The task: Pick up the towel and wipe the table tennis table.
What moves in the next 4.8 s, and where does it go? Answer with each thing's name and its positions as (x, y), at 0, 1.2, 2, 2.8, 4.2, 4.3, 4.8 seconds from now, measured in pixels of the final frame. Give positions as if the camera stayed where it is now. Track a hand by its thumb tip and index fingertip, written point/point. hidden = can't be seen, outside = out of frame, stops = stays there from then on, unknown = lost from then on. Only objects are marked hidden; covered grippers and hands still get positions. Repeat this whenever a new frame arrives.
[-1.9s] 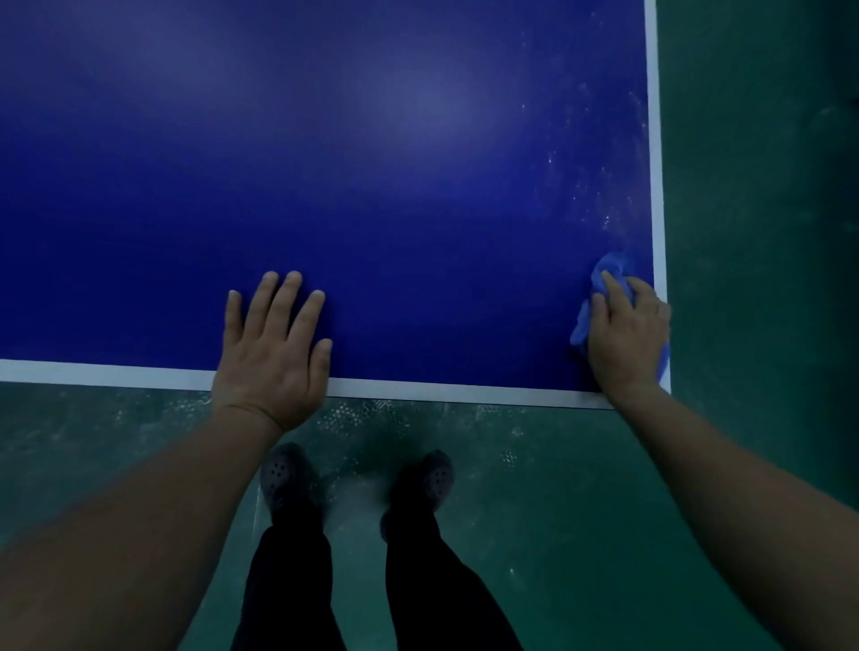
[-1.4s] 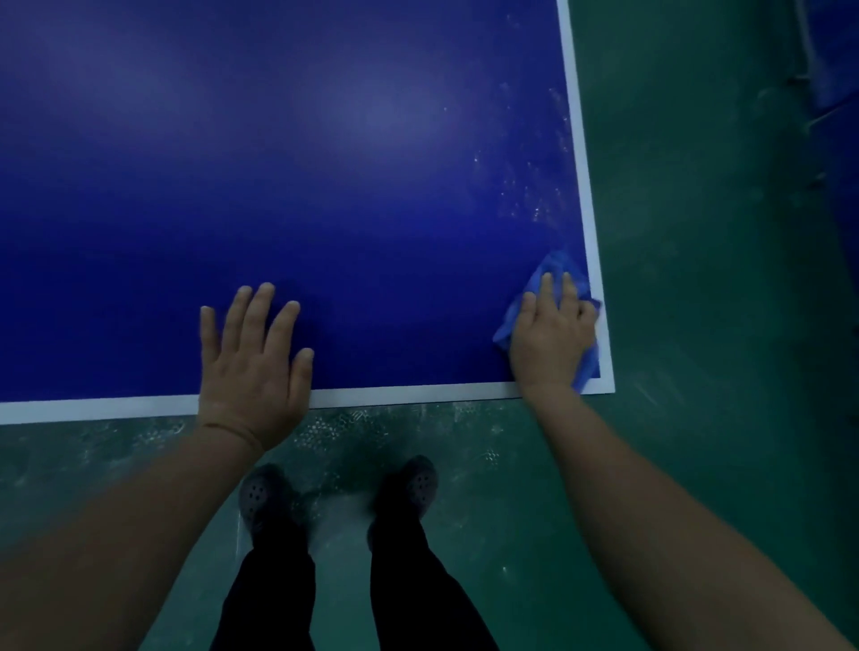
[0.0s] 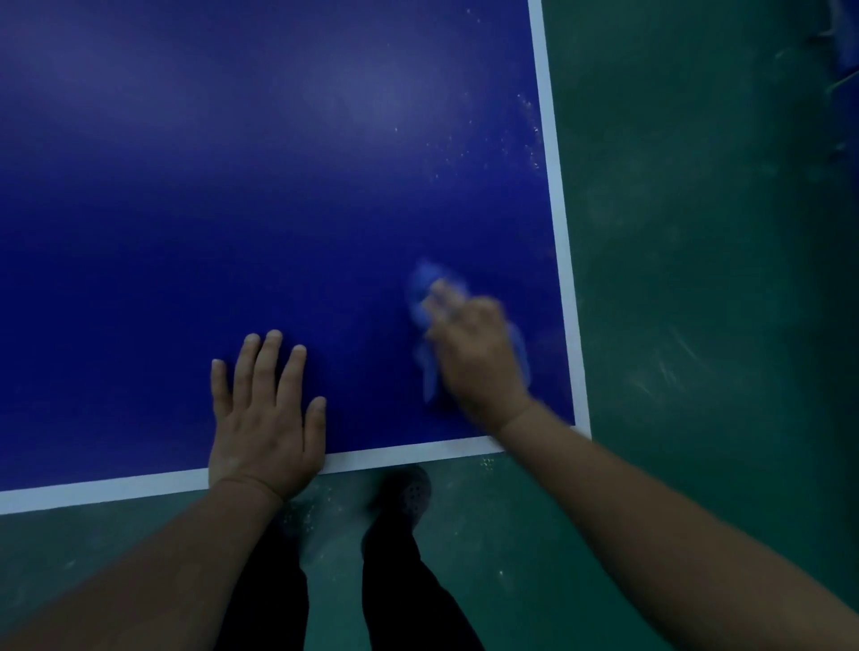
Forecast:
blue towel: (463, 336) (564, 376) (558, 367) (521, 234) (494, 272) (520, 258) (527, 259)
left hand: (315, 396)/(289, 349) (315, 392)/(289, 346) (315, 394)/(290, 345) (317, 386)/(262, 358) (423, 374)/(365, 369) stops
right hand: (442, 322)/(434, 305) (538, 367)/(544, 339) (529, 360)/(534, 330) (493, 237)/(479, 209) (480, 301)/(441, 283) (510, 282)/(473, 273) (520, 285)/(483, 275)

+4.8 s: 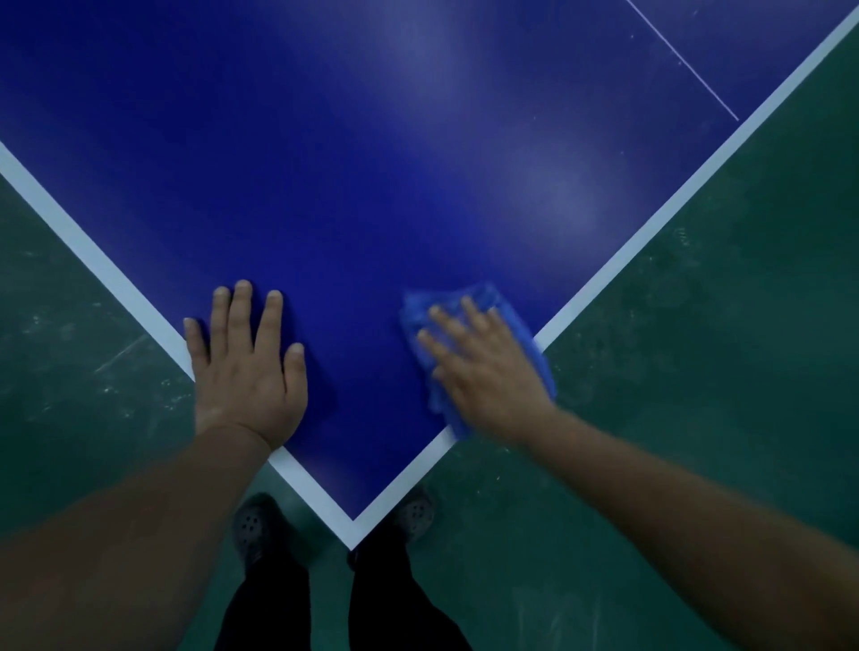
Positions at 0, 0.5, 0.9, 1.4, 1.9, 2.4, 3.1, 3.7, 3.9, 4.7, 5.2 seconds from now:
blue towel: (475, 357) (504, 276) (552, 240) (571, 205) (515, 218) (658, 136) (567, 212) (688, 136) (661, 137) (656, 106) (677, 118)
left hand: (290, 342)/(263, 293) (291, 341)/(265, 288) (294, 340)/(274, 287) (374, 283)/(336, 240) (378, 278)/(342, 242) (380, 279)/(341, 242) (384, 275)/(343, 242) (528, 175)/(481, 138) (524, 183)/(479, 150) stops
right hand: (445, 368)/(432, 334) (468, 268)/(471, 231) (522, 221)/(534, 189) (541, 194)/(543, 166) (478, 212)/(473, 185) (645, 107)/(663, 94) (532, 208)/(524, 182) (664, 124)/(665, 100) (633, 122)/(634, 100) (637, 87)/(644, 66) (656, 97)/(666, 75)

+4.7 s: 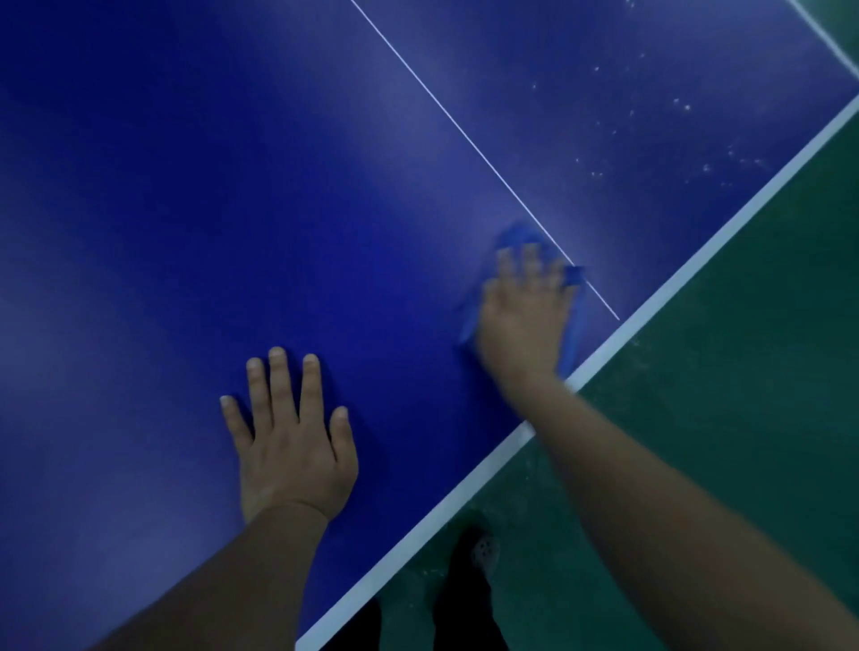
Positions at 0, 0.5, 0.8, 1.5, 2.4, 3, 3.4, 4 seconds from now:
blue towel: (522, 302) (545, 318) (583, 320) (630, 249) (614, 257) (667, 202) (584, 262) (583, 232)
left hand: (334, 408)/(298, 359) (337, 407)/(300, 359) (334, 407)/(298, 359) (512, 362)/(458, 339) (512, 367)/(463, 341) (512, 365)/(463, 339) (518, 362)/(466, 337) (517, 358)/(462, 338)
right hand: (499, 284)/(513, 254) (519, 298)/(537, 267) (552, 315)/(554, 284) (599, 244)/(597, 208) (587, 273)/(559, 248) (645, 209)/(626, 184) (558, 282)/(527, 255) (552, 243)/(529, 215)

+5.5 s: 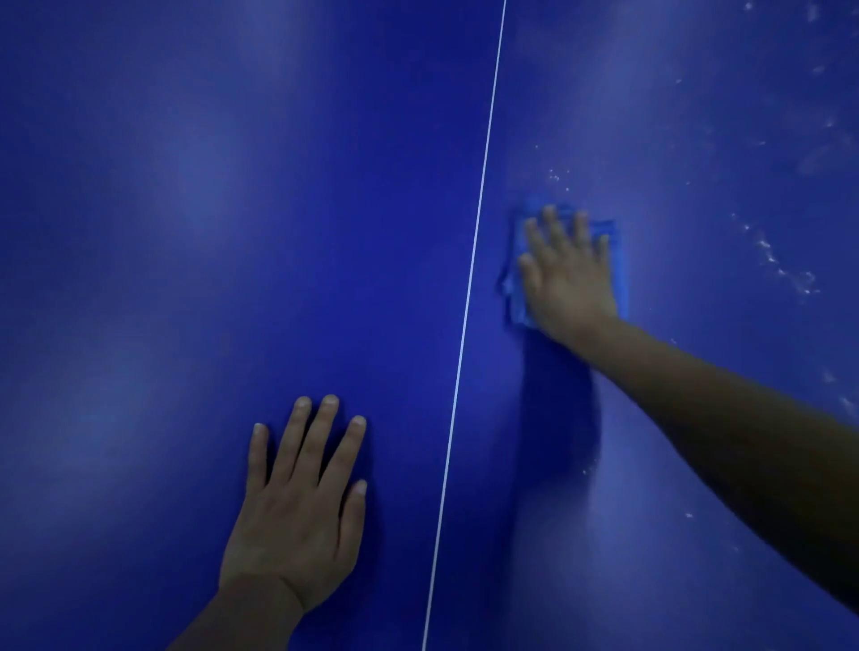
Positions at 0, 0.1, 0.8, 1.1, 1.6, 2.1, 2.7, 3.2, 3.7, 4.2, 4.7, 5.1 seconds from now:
blue towel: (565, 266) (585, 269) (499, 275) (563, 279) (675, 268) (706, 266) (642, 410) (577, 367) (574, 328) (702, 373) (773, 495) (726, 511)
left hand: (356, 476)/(348, 422) (356, 476)/(347, 424) (358, 475)/(347, 422) (358, 475)/(347, 421) (356, 476)/(343, 423) (354, 472)/(337, 419) (354, 474)/(340, 419) (352, 474)/(340, 415) (353, 475)/(342, 412) (353, 475)/(342, 412) (361, 494)/(342, 430) outside
right hand: (525, 260)/(529, 229) (551, 254)/(567, 223) (453, 275)/(441, 240) (526, 268)/(531, 236) (644, 243)/(664, 221) (676, 236)/(698, 213) (592, 432)/(571, 381) (532, 383)/(510, 335) (523, 323)/(519, 275) (659, 357)/(666, 315) (729, 461)/(749, 422) (678, 489)/(683, 439)

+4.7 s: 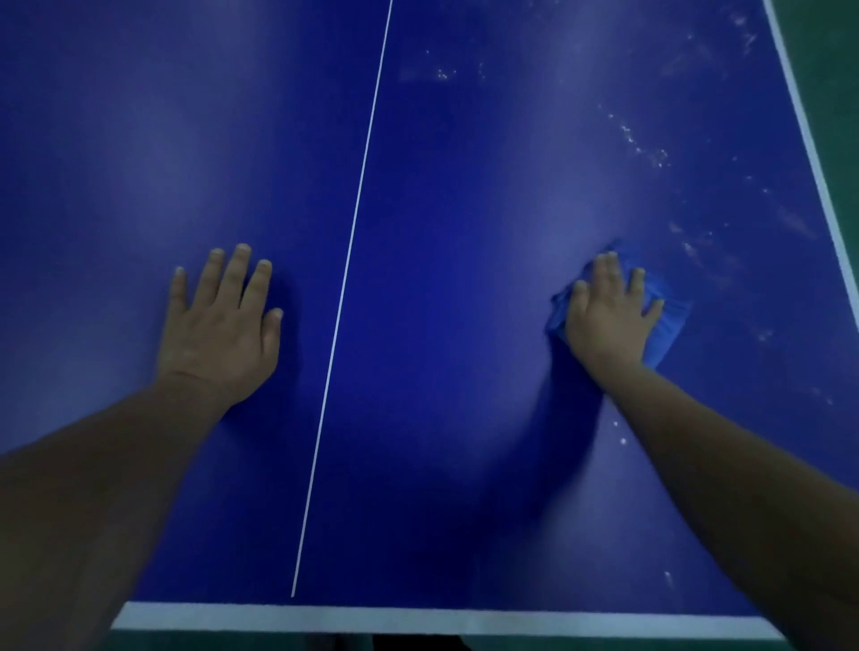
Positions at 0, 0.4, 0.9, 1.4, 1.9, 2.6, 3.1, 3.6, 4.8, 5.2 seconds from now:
blue towel: (619, 309) (576, 318) (541, 410) (588, 468) (509, 527) (588, 530) (572, 542) (663, 551) outside outside
left hand: (269, 308)/(253, 263) (229, 488)/(216, 429) (204, 532)/(197, 467) (204, 532)/(195, 465) (206, 535)/(205, 468) (207, 536)/(206, 468) (212, 571)/(208, 511) (610, 583)/(579, 511) (616, 573)/(575, 514) (616, 573)/(574, 513)
right hand: (583, 284)/(602, 257) (536, 301)/(546, 270) (490, 408)/(488, 359) (542, 454)/(554, 409) (463, 535)/(452, 480) (540, 505)/(559, 457) (521, 540)/(518, 475) (619, 567)/(600, 508) (841, 421)/(846, 389) (845, 448)/(825, 406)

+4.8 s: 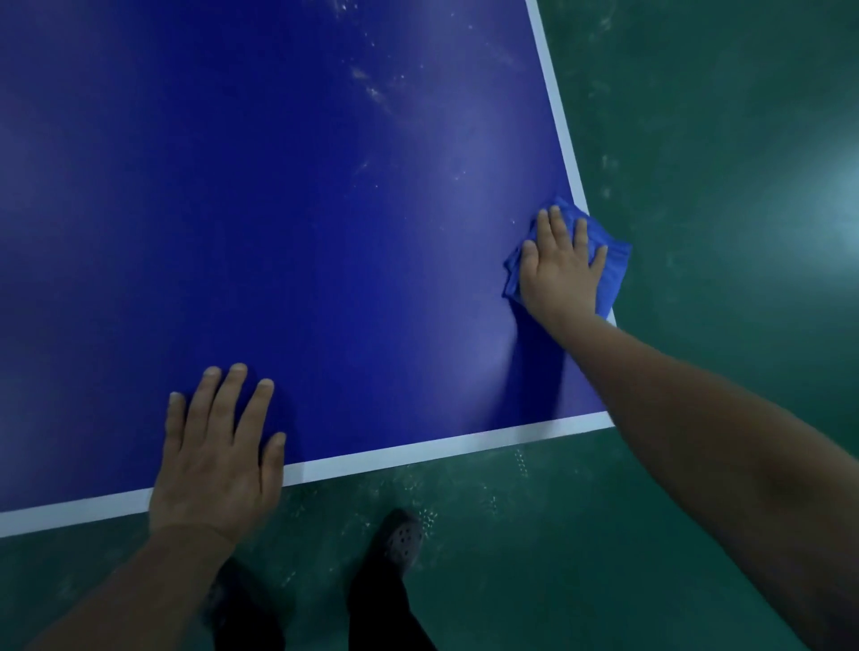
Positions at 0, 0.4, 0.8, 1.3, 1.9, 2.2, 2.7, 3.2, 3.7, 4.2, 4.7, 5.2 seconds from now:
blue towel: (568, 262) (566, 272) (607, 385) (457, 393) (574, 291) (584, 381) (557, 354) (263, 277) (453, 209) (503, 176) (489, 188) (181, 220)
left hand: (272, 429)/(249, 385) (274, 429)/(248, 385) (274, 428)/(249, 386) (276, 428)/(251, 386) (274, 430)/(248, 390) (274, 430)/(249, 392) (277, 421)/(250, 390) (269, 418)/(227, 389) (321, 405)/(256, 410) (321, 403)/(260, 410) (319, 405)/(257, 410) (302, 434)/(241, 491)
right hand: (530, 246)/(542, 216) (527, 268)/(527, 237) (569, 385)/(570, 348) (412, 415)/(399, 367) (535, 289)/(537, 255) (539, 392)/(530, 351) (514, 355)/(514, 319) (203, 290)/(191, 247) (412, 211)/(405, 174) (464, 179)/(455, 148) (453, 212)/(429, 180) (162, 272)/(107, 244)

